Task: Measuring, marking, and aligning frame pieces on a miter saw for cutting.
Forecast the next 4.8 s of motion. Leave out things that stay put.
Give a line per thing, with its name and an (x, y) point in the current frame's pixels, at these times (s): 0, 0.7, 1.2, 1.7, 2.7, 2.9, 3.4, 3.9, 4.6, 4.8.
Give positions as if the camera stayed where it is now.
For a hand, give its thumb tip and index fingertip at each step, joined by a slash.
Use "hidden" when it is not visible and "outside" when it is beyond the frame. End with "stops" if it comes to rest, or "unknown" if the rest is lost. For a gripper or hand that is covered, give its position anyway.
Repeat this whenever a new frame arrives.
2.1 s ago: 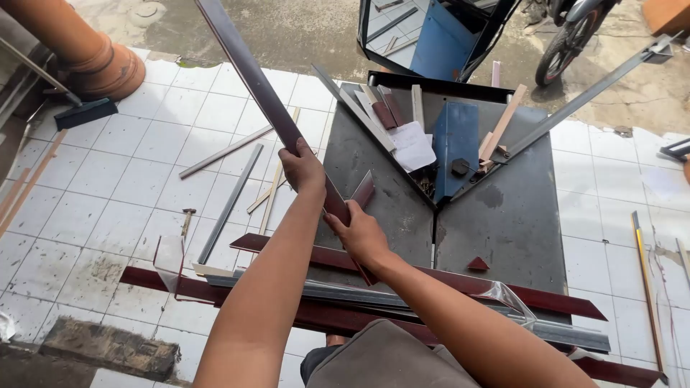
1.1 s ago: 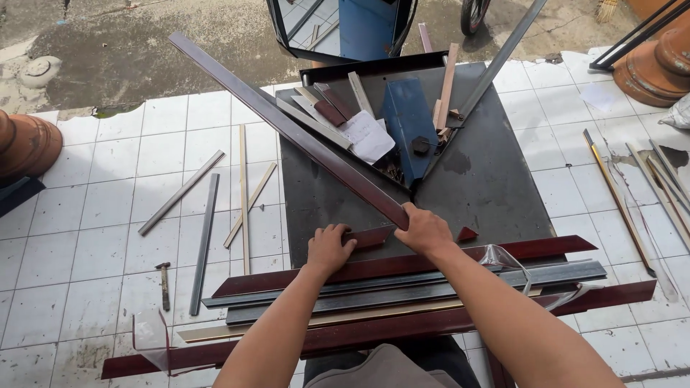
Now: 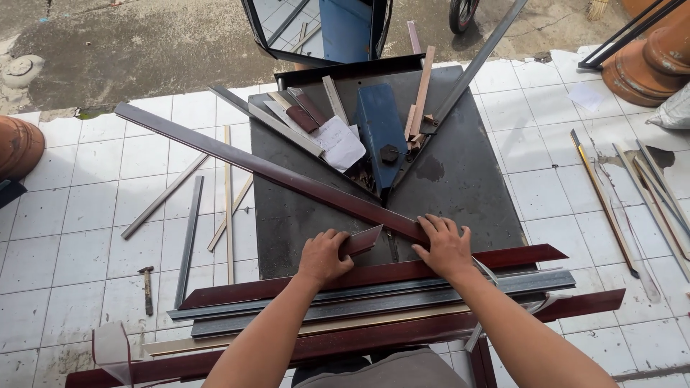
long maroon frame molding: (278, 175) (285, 165) (285, 165) (285, 165) (296, 170) (310, 177) (300, 150) (274, 135) stops
short maroon molding offcut: (360, 242) (473, 195) (515, 153) hidden hidden hidden hidden hidden hidden hidden
left hand: (347, 260)/(347, 236) (440, 218)/(446, 190) (497, 173)/(497, 155) (521, 156)/(519, 144) (383, 209)/(383, 217) (369, 219)/(366, 216) (345, 188)/(318, 173) (371, 195)/(340, 178) (359, 185)/(330, 168) (355, 183)/(327, 167)
right hand: (417, 246)/(420, 221) (477, 215)/(484, 195) (520, 163)/(516, 158) (496, 144)/(481, 140) (426, 233)/(425, 208) (416, 229)/(419, 208) (396, 231)/(395, 206) (427, 184)/(430, 172) (434, 185)/(434, 171) (434, 185)/(434, 172)

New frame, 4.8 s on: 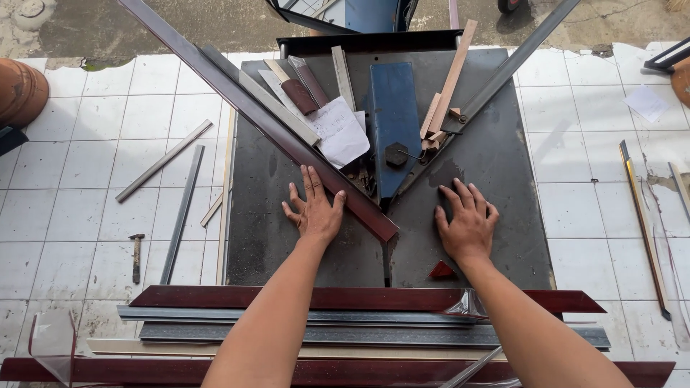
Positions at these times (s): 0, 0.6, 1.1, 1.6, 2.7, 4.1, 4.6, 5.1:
long maroon frame molding: (257, 116) (257, 115) (261, 121) (259, 101) (243, 106) hidden (255, 149) (241, 111)
left hand: (342, 193)/(311, 170) (352, 198)/(313, 169) (353, 198)/(313, 169) (350, 173)/(310, 146) (355, 203)/(315, 174) unknown
right hand: (440, 208)/(442, 190) (441, 208)/(444, 190) (440, 209)/(443, 190) (436, 183)/(440, 165) (423, 269)/(433, 248) (498, 167)/(501, 171) (558, 139)/(546, 133) (380, 251)/(374, 238)

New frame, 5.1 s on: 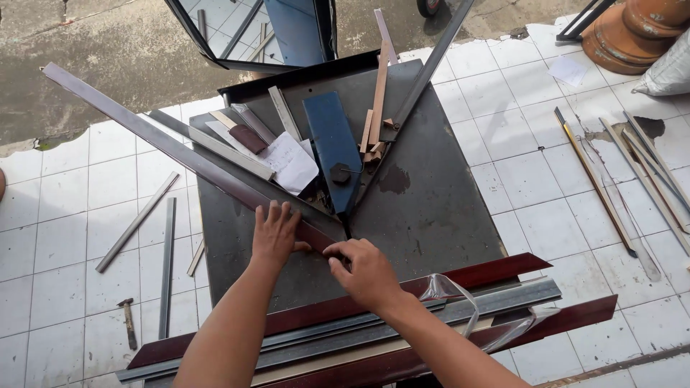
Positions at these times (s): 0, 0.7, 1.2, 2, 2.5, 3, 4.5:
long maroon frame molding: (194, 162) outside (17, 238) (344, 297) (344, 278) (354, 281) (355, 280)
thin black and gold trim strip with cream side: (345, 359) (345, 359) (345, 359) (345, 359) (345, 359) (307, 351) (308, 350)
left hand: (310, 251)/(297, 214) (184, 257)/(219, 262) (133, 321)/(137, 336) (145, 348)/(159, 324) (147, 358)/(158, 345) (178, 360)/(193, 353) (179, 352)/(195, 346)
right hand: (334, 258)/(328, 248) (269, 305)/(274, 278) outside/(53, 328) (358, 265)/(361, 271) (329, 375)/(319, 359) (326, 374)/(320, 359) (305, 370)/(300, 363)

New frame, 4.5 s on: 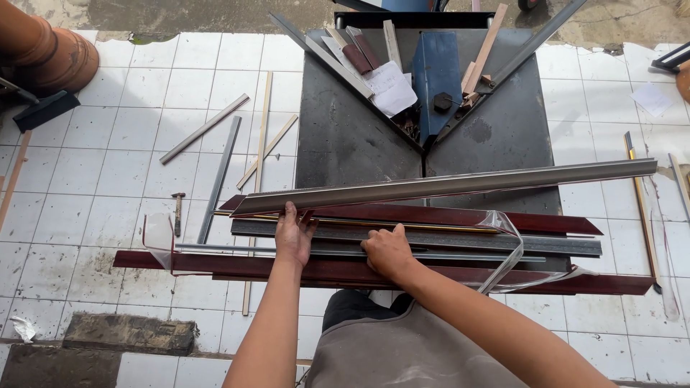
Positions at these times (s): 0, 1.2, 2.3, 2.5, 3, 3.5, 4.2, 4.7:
long maroon frame molding: (444, 185) (421, 177) (399, 197) (396, 197) (388, 201) (372, 205) (352, 208) (352, 206)
thin black and gold trim strip with cream side: (361, 253) (501, 202) (405, 183) (399, 182) (384, 192) (361, 197) (336, 201) (335, 198)
left hand: (288, 200)/(294, 204) (262, 182)/(265, 186) (221, 201)/(247, 186) (223, 204)/(247, 189) (213, 207)/(244, 193) (214, 211)/(241, 204) (210, 209)/(234, 195) (213, 204)/(231, 190)
right hand: (374, 252)/(369, 247) (495, 208)/(500, 209) (412, 194)/(417, 185) (412, 189)/(418, 184) (415, 192)/(412, 186) (391, 197)/(388, 189) (381, 198)/(378, 190) (383, 194)/(380, 186)

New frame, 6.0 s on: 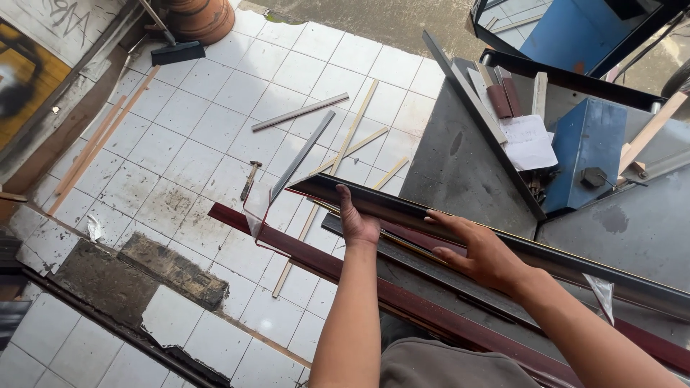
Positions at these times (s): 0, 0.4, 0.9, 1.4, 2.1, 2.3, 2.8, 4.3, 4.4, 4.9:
long maroon frame molding: (496, 250) (484, 247) (475, 252) (473, 250) (473, 251) (473, 251) (473, 251) (470, 238) stops
thin black and gold trim strip with cream side: (507, 240) (492, 238) (483, 242) (481, 240) (479, 240) (479, 241) (479, 241) (473, 218) stops
left hand: (341, 183)/(350, 182) (339, 194)/(353, 184) (335, 203)/(349, 192) (335, 201)/(344, 194) (335, 202)/(344, 194) (335, 202)/(344, 195) (337, 203)/(345, 194) (373, 190)/(364, 184) stops
right hand: (436, 249)/(432, 208) (491, 234)/(488, 218) (495, 254)/(493, 246) (494, 251)/(494, 243) (496, 248)/(495, 244) (496, 248)/(496, 244) (498, 249)/(497, 243) (501, 234)/(503, 234) (503, 233)/(503, 233) (509, 234)/(503, 235)

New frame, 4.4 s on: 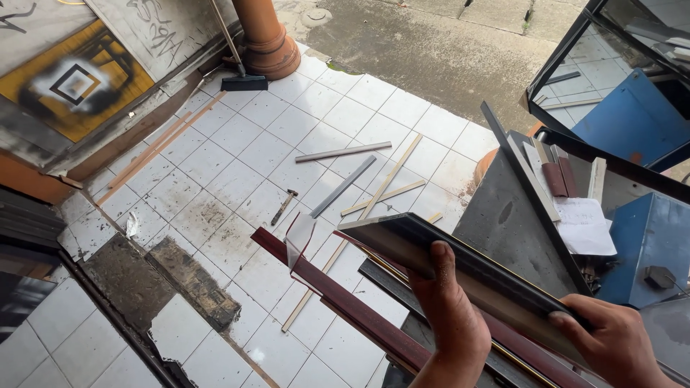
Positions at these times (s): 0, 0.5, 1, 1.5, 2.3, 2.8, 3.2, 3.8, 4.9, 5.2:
thin black and gold trim strip with cream side: (528, 294) (531, 297) (534, 297) (536, 296) (537, 296) (540, 297) (540, 298) (539, 300) (535, 296) (548, 310)
left hand: (437, 247)/(423, 237) (441, 248)/(426, 236) (443, 248)/(425, 236) (448, 247)/(432, 235) (448, 245)/(432, 232) (446, 244)/(432, 232) (447, 245)/(433, 233) (446, 245)/(433, 235) (424, 230)/(408, 221) (390, 216)/(388, 204)
right hand: (554, 316)/(553, 315) (560, 318)/(552, 318) (561, 318)/(555, 318) (563, 316)/(554, 314) (563, 315)/(554, 306) (576, 315)/(577, 275) (559, 326)/(559, 299) (560, 326)/(558, 299) (552, 315)/(545, 309) (577, 341)/(572, 342)

